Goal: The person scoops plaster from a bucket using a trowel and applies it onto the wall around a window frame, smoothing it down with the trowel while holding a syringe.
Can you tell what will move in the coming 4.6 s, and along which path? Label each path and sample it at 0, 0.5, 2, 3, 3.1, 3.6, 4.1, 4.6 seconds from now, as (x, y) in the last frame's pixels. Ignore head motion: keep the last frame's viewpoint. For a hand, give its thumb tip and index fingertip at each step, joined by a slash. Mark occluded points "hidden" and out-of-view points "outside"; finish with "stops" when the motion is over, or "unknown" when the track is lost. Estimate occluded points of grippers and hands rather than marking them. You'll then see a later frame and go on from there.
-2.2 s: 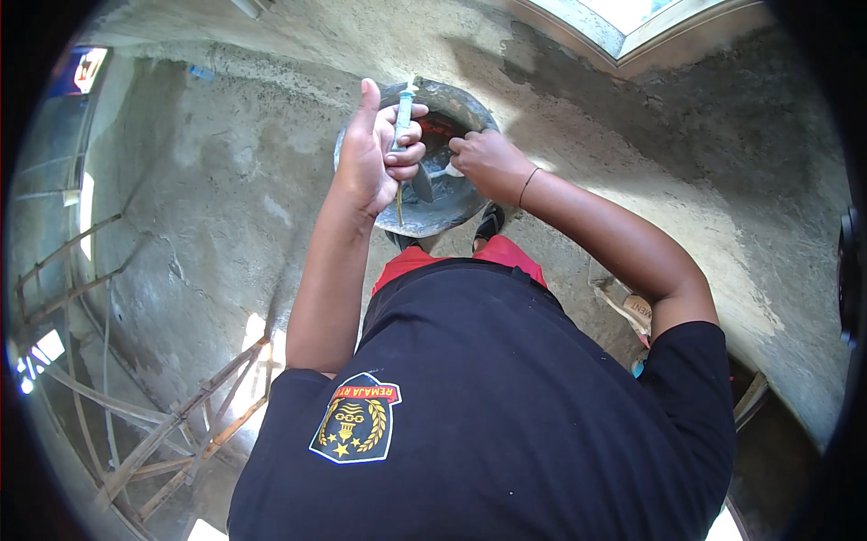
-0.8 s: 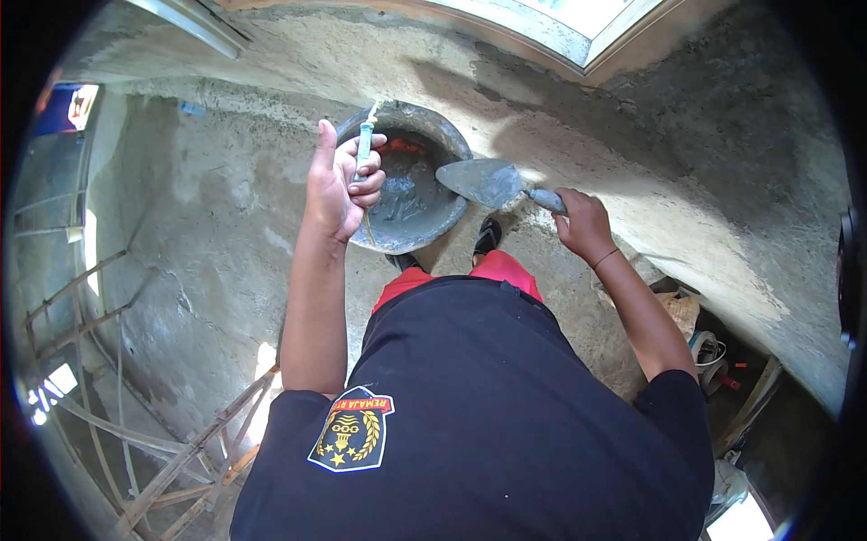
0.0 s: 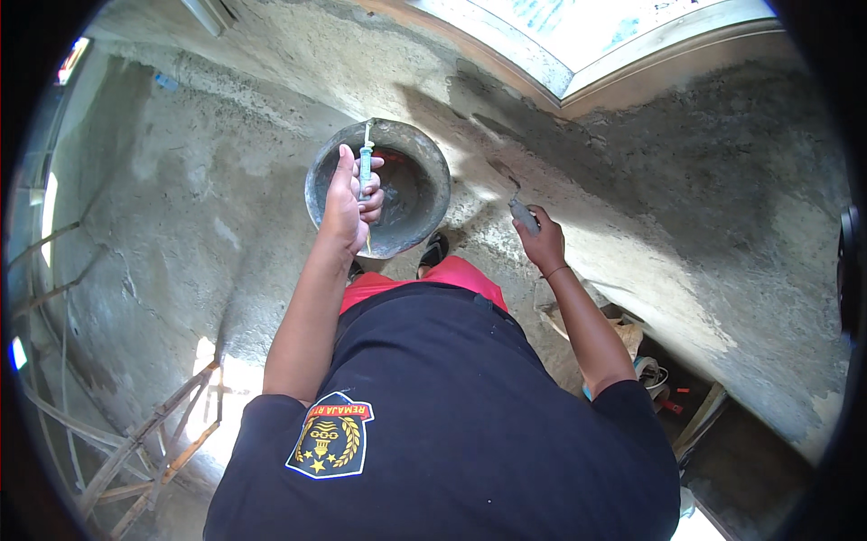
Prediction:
grey plaster bucket with rope handle: (386, 189) hidden (374, 195) (371, 197) (372, 198) (360, 200) (356, 207) (358, 212)
metal plastering trowel: (509, 188) (516, 154) (517, 155) (514, 150) (516, 144) (520, 143) (528, 153) (525, 154)
right hand: (515, 222)/(527, 209) (524, 202)/(534, 194) (522, 196)/(532, 189) (523, 193)/(537, 185) (526, 189)/(539, 181) (528, 185)/(542, 178) (534, 195)/(549, 189) (536, 195)/(551, 190)

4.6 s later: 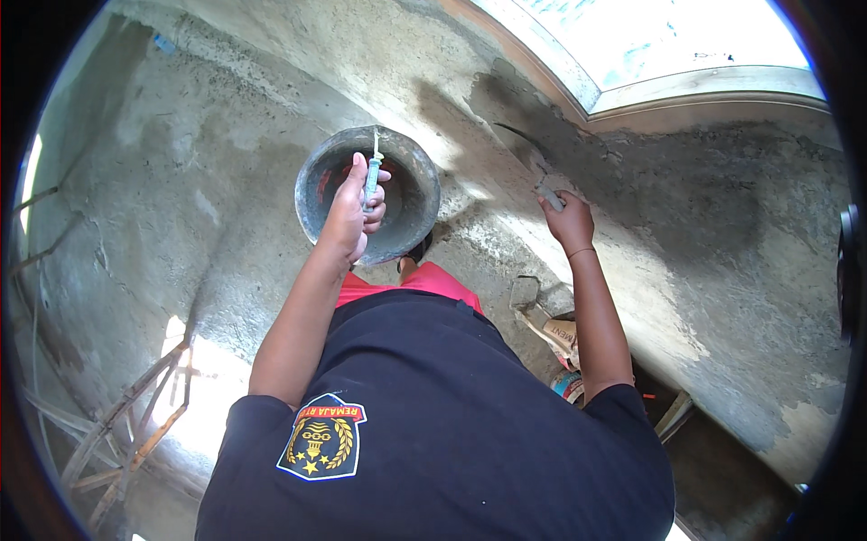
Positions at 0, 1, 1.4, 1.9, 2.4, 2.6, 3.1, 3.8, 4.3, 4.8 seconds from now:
grey plaster bucket with rope handle: (377, 195) (376, 197) (375, 197) (391, 200) (418, 196) (427, 193) (437, 194) (426, 195) (388, 180) (344, 174)
metal plastering trowel: (535, 158) (548, 167) (529, 152) (528, 164) (469, 205) (423, 201) (425, 205) (413, 186) (384, 196) (336, 202)
right hand: (542, 198)/(554, 195) (551, 199)/(565, 195) (535, 196)/(546, 190) (533, 200)/(544, 197) (503, 248)/(504, 234) (453, 226)/(453, 223) (450, 232)/(450, 225) (448, 202)/(447, 204) (421, 203)/(422, 203) (384, 205)/(384, 202)

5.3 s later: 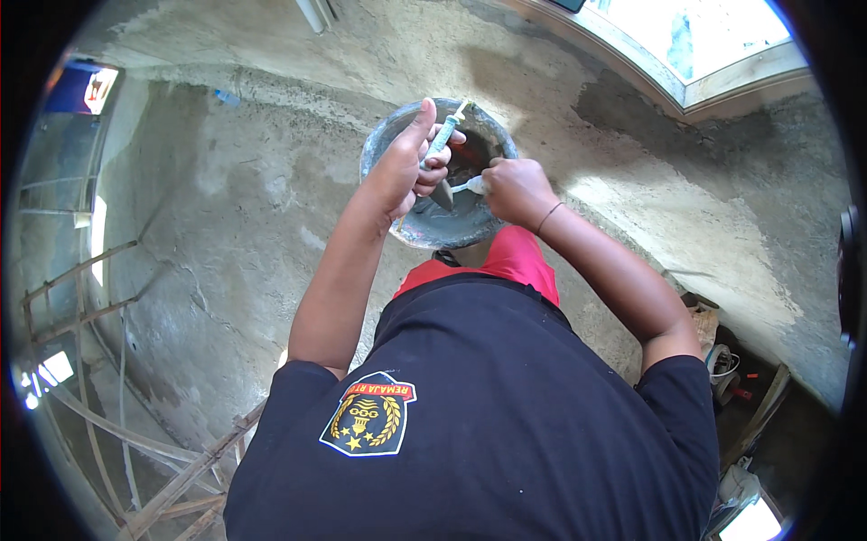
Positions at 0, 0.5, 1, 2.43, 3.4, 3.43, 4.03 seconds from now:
grey plaster bucket with rope handle: (443, 173) (396, 113) (310, 77) (143, 103) (134, 91) stops
metal plastering trowel: (450, 192) (399, 167) (331, 117) (213, 90) (182, 80) (184, 79) (183, 73)
left hand: (421, 98)/(462, 143) (340, 61)/(389, 97) (246, 56)/(296, 68) (120, 107)/(143, 102) (116, 89)/(133, 86) stops
right hand: (495, 195)/(498, 190) (439, 161)/(440, 159) (376, 112)/(377, 101) (231, 86)/(234, 74) (197, 73)/(200, 64) stops

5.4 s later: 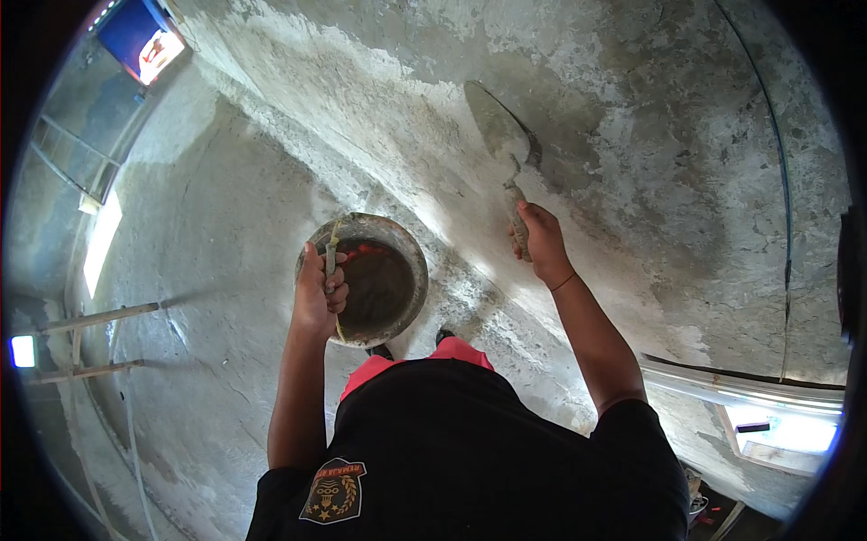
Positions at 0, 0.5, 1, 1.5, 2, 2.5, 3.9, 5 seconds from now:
grey plaster bucket with rope handle: (364, 279) (362, 290) (361, 288) (364, 296) (369, 304) (370, 305) (366, 305) (465, 430)
metal plastering trowel: (507, 146) (509, 144) (496, 152) (503, 146) (501, 140) (496, 150) (504, 155) (474, 398)
left hand: (304, 243)/(342, 259) (308, 250)/(344, 266) (309, 251)/(344, 267) (311, 258)/(347, 272) (315, 266)/(351, 280) (316, 265)/(354, 277) (307, 267)/(346, 280) (428, 409)/(457, 397)
right hand: (521, 201)/(513, 217) (523, 201)/(516, 220) (517, 201)/(507, 221) (520, 195)/(512, 215) (522, 189)/(514, 212) (516, 192)/(508, 214) (515, 208)/(508, 224) (514, 384)/(513, 380)

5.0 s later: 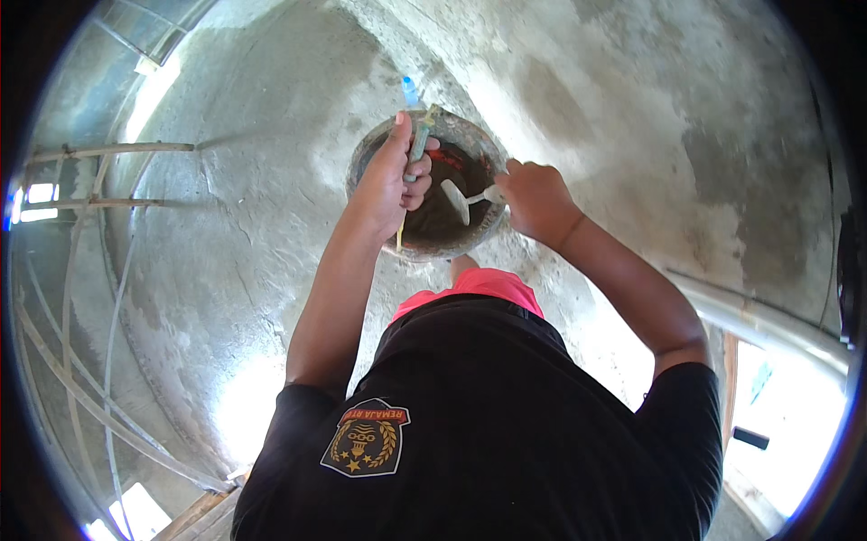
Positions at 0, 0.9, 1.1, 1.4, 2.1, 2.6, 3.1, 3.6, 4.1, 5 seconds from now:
grey plaster bucket with rope handle: (432, 184) (613, 403) (625, 426) (623, 468) (617, 523) (648, 516) (665, 506) (659, 506) (660, 501) (663, 490)
metal plastering trowel: (462, 202) (567, 364) (582, 383) (593, 422) (599, 482) (630, 496) (664, 483) (660, 477) (660, 469) (673, 467)
left hand: (393, 109)/(437, 148) (613, 389)/(611, 381) (619, 418)/(621, 408) (630, 460)/(630, 452) (633, 518)/(633, 506) (652, 527)/(651, 508) (672, 511)/(670, 496) (676, 499)/(671, 491) (676, 494)/(670, 488) (675, 480)/(670, 478)
right hand: (512, 201)/(513, 196) (588, 361)/(589, 356) (604, 383)/(605, 375) (610, 427)/(610, 419) (606, 485)/(608, 480) (641, 497)/(645, 489) (668, 495)/(673, 485) (663, 491)/(669, 482) stops

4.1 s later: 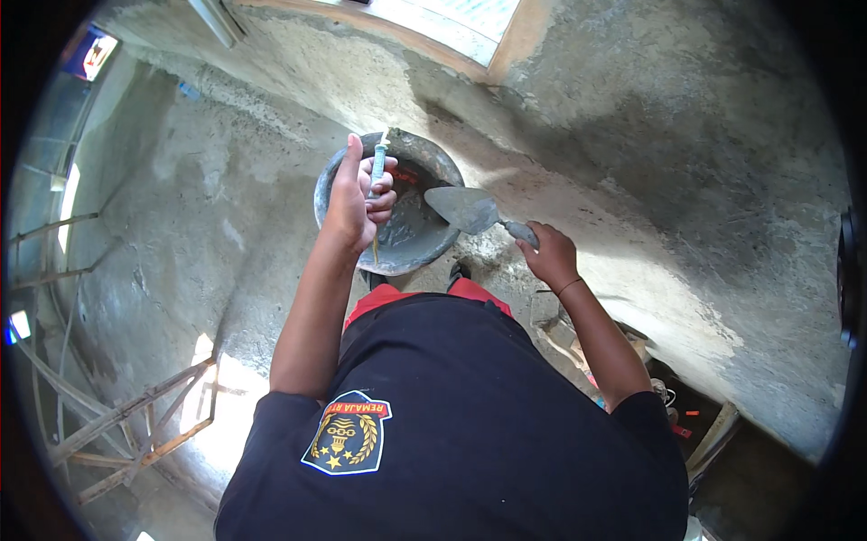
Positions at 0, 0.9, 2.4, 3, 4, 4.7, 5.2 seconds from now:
grey plaster bucket with rope handle: (397, 203) (444, 208) (379, 216) (372, 224) (358, 224) stops
metal plastering trowel: (478, 215) (527, 212) (504, 150) (498, 148) (507, 147) (517, 151) (509, 170)
left hand: (346, 137)/(393, 166) (404, 155)/(438, 179) (338, 181)/(370, 197) (340, 186)/(374, 203) (324, 186)/(360, 201) stops
right hand: (518, 243)/(526, 227) (544, 254)/(554, 241) (508, 194)/(518, 198) (507, 191)/(519, 197) (516, 188)/(528, 196) (521, 185)/(536, 189) (523, 197)/(536, 207)

